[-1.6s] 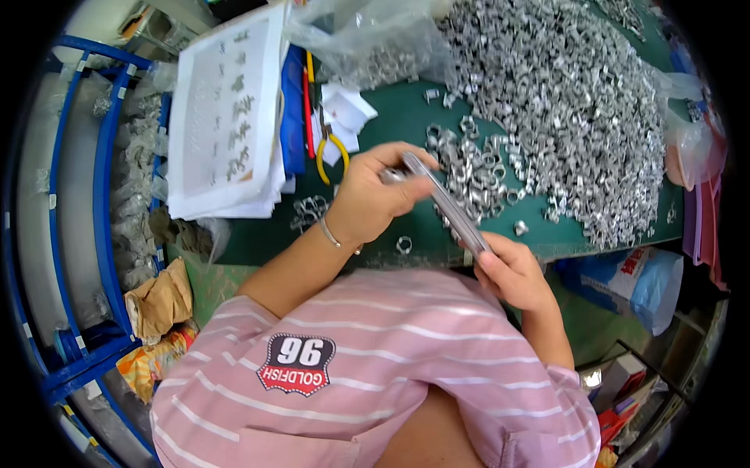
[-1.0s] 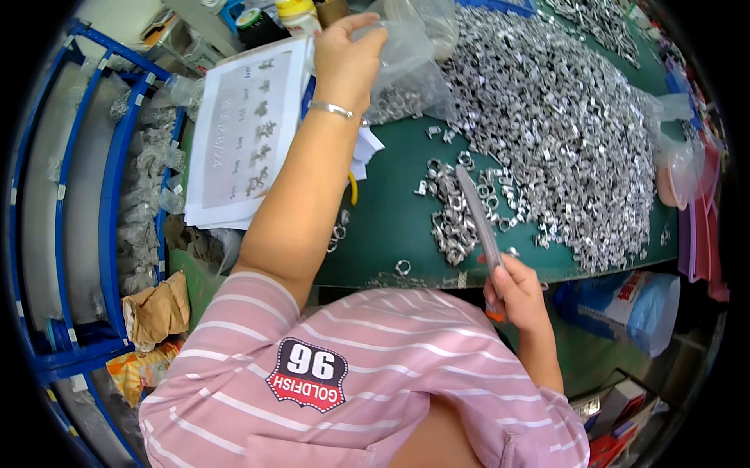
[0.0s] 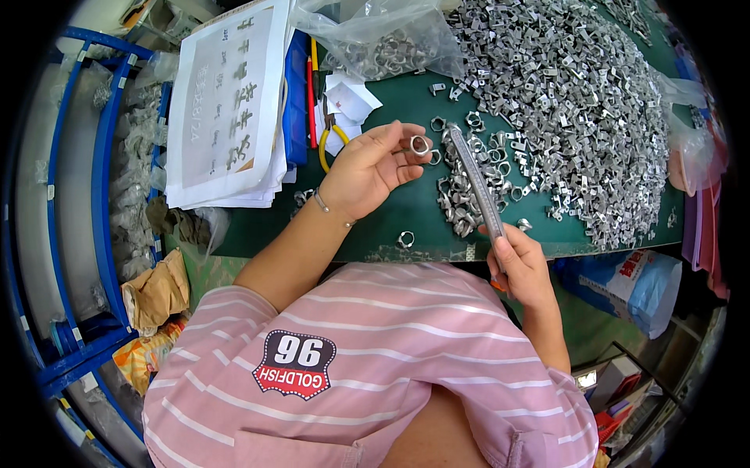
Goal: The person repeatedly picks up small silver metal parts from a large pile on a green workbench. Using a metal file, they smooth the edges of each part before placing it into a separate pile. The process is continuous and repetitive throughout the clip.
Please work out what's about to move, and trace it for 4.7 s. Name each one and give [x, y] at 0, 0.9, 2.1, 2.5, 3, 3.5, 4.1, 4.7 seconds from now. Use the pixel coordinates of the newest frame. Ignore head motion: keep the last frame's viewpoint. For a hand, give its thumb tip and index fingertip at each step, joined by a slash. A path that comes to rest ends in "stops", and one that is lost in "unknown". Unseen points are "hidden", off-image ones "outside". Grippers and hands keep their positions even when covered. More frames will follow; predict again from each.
long metal file rod: [478, 190] [449, 210] [492, 193] [480, 193] [474, 198] [465, 202] [463, 201] [451, 208]
silver ring: [420, 145] [435, 189] hidden hidden hidden hidden hidden hidden
silver ring: [434, 157] [434, 157] [432, 159] [427, 161] [429, 153] [427, 156] [421, 152] [444, 195]
left hand: [404, 134]/[420, 127] [432, 204]/[436, 178] [431, 165]/[433, 154] [415, 153]/[424, 145] [415, 148]/[421, 137] [418, 155]/[432, 143] [421, 164]/[421, 123] [438, 209]/[444, 184]
right hand: [499, 237]/[482, 231] [479, 254]/[470, 243] [512, 241]/[498, 231] [503, 242]/[490, 231] [496, 245]/[485, 233] [491, 248]/[482, 235] [492, 250]/[483, 237] [483, 254]/[473, 240]

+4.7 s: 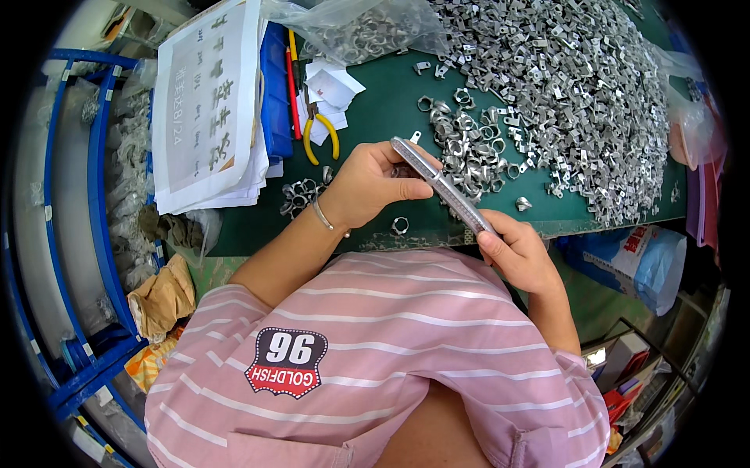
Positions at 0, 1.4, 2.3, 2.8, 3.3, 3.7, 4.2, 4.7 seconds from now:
long metal file rod: [445, 190] [474, 178] [500, 175] [510, 168] [482, 169] [476, 177] [456, 182] [447, 191]
silver ring: hidden [427, 124] [385, 100] hidden hidden hidden hidden hidden
silver ring: hidden hidden hidden [437, 135] [412, 125] [414, 132] [443, 164] [439, 178]
left hand: [430, 193]/[435, 165] [412, 129]/[422, 113] [390, 101]/[394, 91] [431, 134]/[433, 129] [401, 116]/[429, 113] [423, 149]/[423, 119] [435, 167]/[438, 156] [435, 191]/[437, 170]
right hand: [481, 236]/[470, 222] [501, 228]/[489, 213] [524, 225]/[507, 217] [530, 217]/[514, 204] [512, 220]/[496, 210] [505, 226]/[491, 216] [489, 232]/[475, 220] [485, 239]/[473, 225]

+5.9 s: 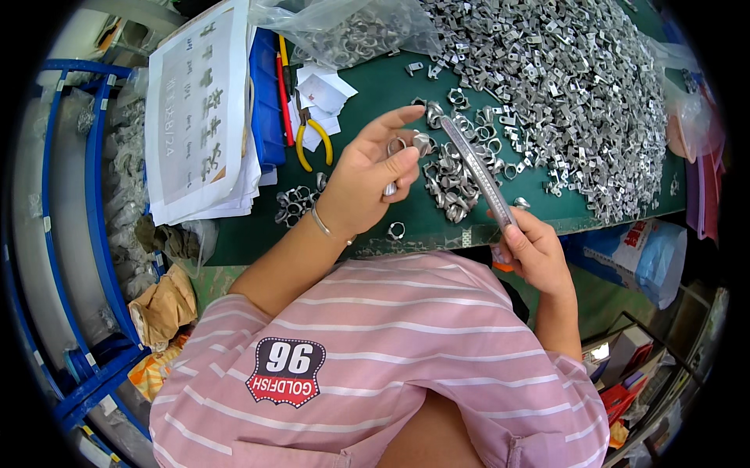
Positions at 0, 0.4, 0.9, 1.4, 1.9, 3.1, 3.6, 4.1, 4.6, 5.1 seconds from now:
long metal file rod: [482, 175] [462, 185] [461, 189] [451, 195] [477, 176] [493, 171] [484, 175] [462, 189] [460, 191] [494, 173]
silver ring: [396, 147] [402, 140] [409, 138] [439, 180] hidden hidden hidden hidden hidden hidden
left hand: [412, 152]/[422, 127] [390, 125]/[415, 130] [412, 143]/[425, 127] [433, 192]/[441, 173] [368, 32]/[377, 54] [418, 138]/[426, 129] [404, 133]/[424, 121] [428, 161]/[435, 142] [426, 152]/[430, 141] [436, 123]/[433, 122]
right hand: [508, 227]/[491, 213] [495, 235]/[483, 219] [492, 235]/[481, 221] [489, 242]/[475, 231] [505, 227]/[494, 208] [513, 222]/[500, 210] [507, 227]/[495, 212] [492, 234]/[483, 218] [491, 238]/[479, 225] [517, 222]/[501, 213]

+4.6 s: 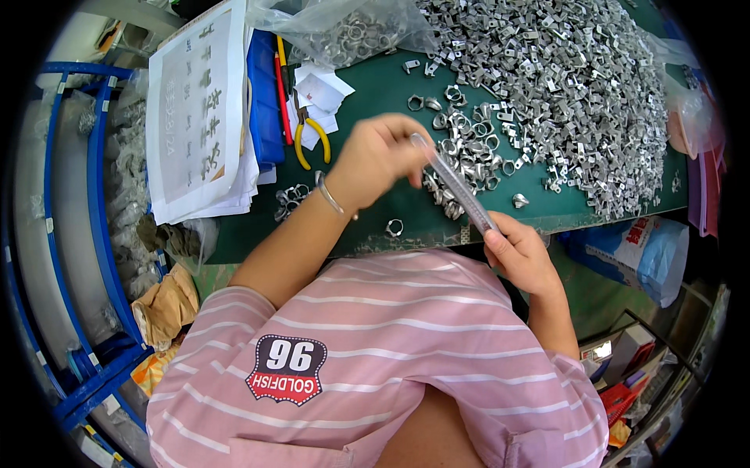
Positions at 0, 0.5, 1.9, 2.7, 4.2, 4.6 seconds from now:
long metal file rod: [457, 187] [492, 168] [453, 185] [498, 167] [484, 170] [483, 173]
silver ring: hidden [437, 115] [440, 169] hidden hidden hidden
silver ring: hidden hidden hidden [427, 149] [423, 145] [410, 131]
left hand: [421, 148]/[425, 138] [432, 119]/[430, 118] [434, 179]/[444, 158] [421, 154]/[422, 145] [423, 157]/[428, 131] [389, 122]/[413, 117]
right hand: [488, 233]/[477, 221] [514, 218]/[499, 209] [488, 234]/[472, 224] [519, 219]/[502, 210] [510, 220]/[492, 210] [509, 218]/[492, 209]

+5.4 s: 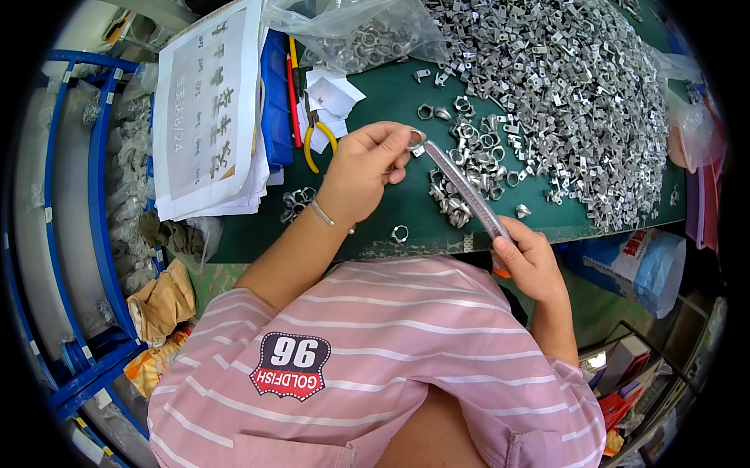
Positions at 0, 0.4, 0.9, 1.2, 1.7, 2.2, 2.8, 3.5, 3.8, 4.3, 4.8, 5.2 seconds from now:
long metal file rod: [469, 193] [463, 198] [452, 198] [492, 186] [485, 180] [473, 185] [454, 194] [496, 178] [497, 179] [485, 179] [461, 180] [460, 188]
silver ring: [416, 137] [423, 152] [448, 186] hidden hidden hidden hidden hidden hidden hidden hidden hidden
silver ring: [425, 111] [425, 111] [425, 111] [425, 111] [427, 128] [426, 131] [449, 183] hidden hidden hidden hidden hidden
silver ring: [442, 113] [442, 113] [442, 113] [442, 113] [442, 113] [442, 113] [442, 113] [446, 110] [447, 108] [421, 127] [453, 168] [455, 176]
left hand: [404, 132]/[419, 137] [419, 156]/[428, 149] [444, 196]/[444, 179] [415, 92]/[414, 87] [420, 117]/[427, 113] [417, 133]/[429, 127] [449, 204]/[447, 173] [442, 110]/[440, 104] [441, 117]/[439, 109] [404, 124]/[410, 115] [444, 179]/[443, 137] [451, 185]/[453, 162]
right hand: [496, 240]/[487, 224] [491, 241]/[481, 227] [486, 242]/[471, 229] [515, 233]/[500, 221] [512, 226]/[495, 216] [499, 234]/[489, 217] [489, 242]/[477, 227] [519, 228]/[505, 218] [517, 226]/[502, 215] [509, 231]/[496, 215] [493, 231]/[483, 215] [492, 235]/[477, 223]

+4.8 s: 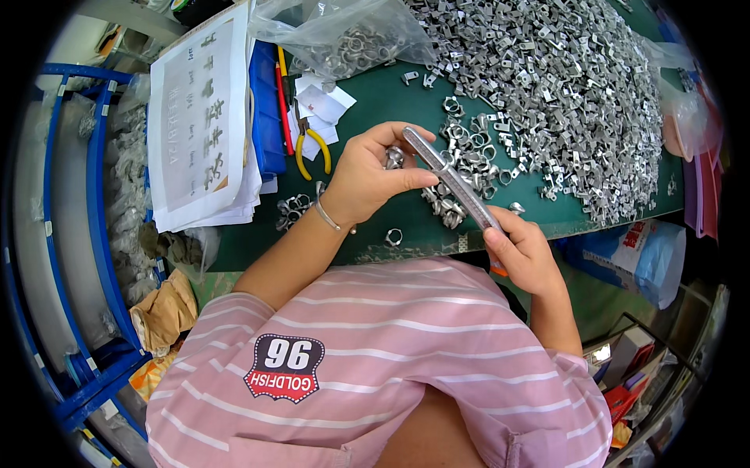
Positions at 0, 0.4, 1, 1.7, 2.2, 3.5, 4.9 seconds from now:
long metal file rod: [454, 181] [453, 189] [473, 184] [508, 171] [508, 164] [517, 158] [553, 164]
clear plastic bag of rings: [349, 36] [349, 36] [349, 36] [360, 25] [354, 48] stops
left hand: [435, 181]/[433, 138] [442, 187]/[444, 164] [337, 95]/[329, 89] outside [403, 150]/[399, 141] [332, 203]/[337, 190] [481, 197]/[488, 190]
right hand: [487, 231]/[477, 215] [486, 235]/[471, 223] [499, 229]/[484, 216] [524, 222]/[507, 210] [522, 213]/[504, 204] [525, 209]/[507, 197] [553, 211]/[530, 198]

